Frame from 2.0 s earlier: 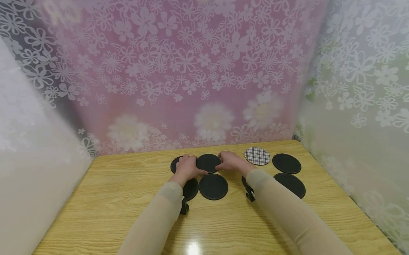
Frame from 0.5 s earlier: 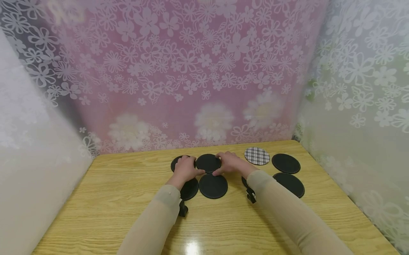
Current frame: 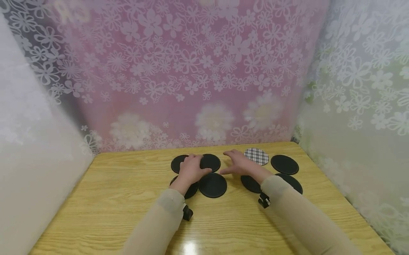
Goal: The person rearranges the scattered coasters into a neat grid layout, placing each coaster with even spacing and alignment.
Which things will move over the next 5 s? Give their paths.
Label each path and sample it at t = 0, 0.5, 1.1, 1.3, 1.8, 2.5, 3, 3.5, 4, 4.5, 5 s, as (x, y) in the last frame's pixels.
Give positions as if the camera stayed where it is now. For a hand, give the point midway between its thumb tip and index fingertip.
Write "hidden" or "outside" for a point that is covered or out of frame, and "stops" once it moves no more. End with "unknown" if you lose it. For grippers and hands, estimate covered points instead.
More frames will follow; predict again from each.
left hand: (212, 162) (220, 164) (235, 169) (242, 171) (250, 176) (254, 180) stops
right hand: (226, 161) (246, 167) (263, 175) (264, 177) (266, 181) (268, 184) stops

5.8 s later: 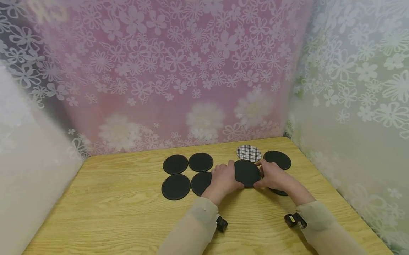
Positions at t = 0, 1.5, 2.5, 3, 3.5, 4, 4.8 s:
round black coaster: (246, 174) (233, 174) (233, 179) stops
left hand: (242, 174) (230, 175) (229, 179) stops
right hand: (258, 176) (245, 176) (246, 180) stops

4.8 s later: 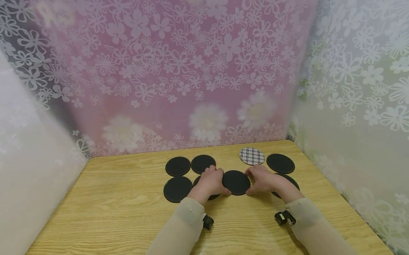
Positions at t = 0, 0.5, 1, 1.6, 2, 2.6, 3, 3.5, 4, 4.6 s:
round plaid coaster: (252, 157) (252, 157) (252, 157) (252, 157) (252, 157) (252, 157) (248, 158) (247, 159) (247, 159) (243, 155)
left hand: (231, 183) (231, 177) (235, 163) (240, 156) (242, 158) (244, 160) (244, 162) (242, 163) (243, 163) (239, 157)
right hand: (250, 184) (250, 174) (258, 160) (262, 156) (263, 158) (263, 160) (259, 160) (258, 161) (258, 161) (253, 157)

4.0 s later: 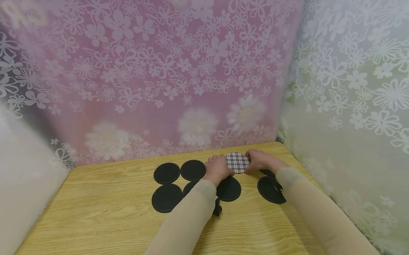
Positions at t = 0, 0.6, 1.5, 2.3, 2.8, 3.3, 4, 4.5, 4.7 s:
round plaid coaster: (237, 163) (233, 159) (219, 161) (217, 163) stops
left hand: (234, 166) (229, 161) (216, 164) (215, 166) (214, 168) (214, 167) (215, 165) (224, 166) (231, 168)
right hand: (248, 164) (244, 160) (231, 161) (229, 162) (230, 163) (230, 163) (233, 160) (247, 164) (255, 167)

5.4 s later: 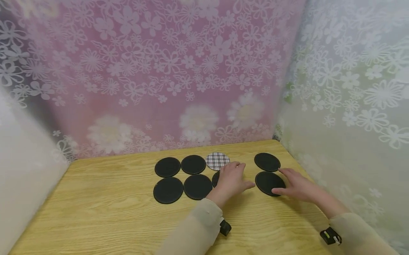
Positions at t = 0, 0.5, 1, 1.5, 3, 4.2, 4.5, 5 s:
round black coaster: (270, 183) (270, 183) (271, 184) (271, 184) (270, 182) (239, 171) (228, 169) (211, 169)
left hand: (253, 173) (264, 182) (265, 187) (267, 187) (265, 184) (235, 171) (225, 169) (208, 170)
right hand: (279, 180) (283, 187) (283, 187) (284, 187) (282, 186) (251, 174) (240, 172) (223, 170)

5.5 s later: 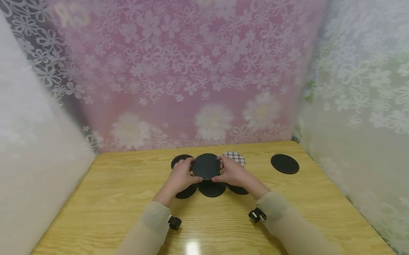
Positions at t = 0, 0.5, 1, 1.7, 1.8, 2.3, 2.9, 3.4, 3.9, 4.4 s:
round black coaster: (206, 166) (186, 168) (170, 170) (158, 179) (156, 181) (155, 184) stops
left hand: (203, 169) (184, 170) (168, 172) (155, 182) (154, 183) stops
right hand: (218, 169) (199, 169) (183, 170) (170, 179) (169, 180) (169, 185) stops

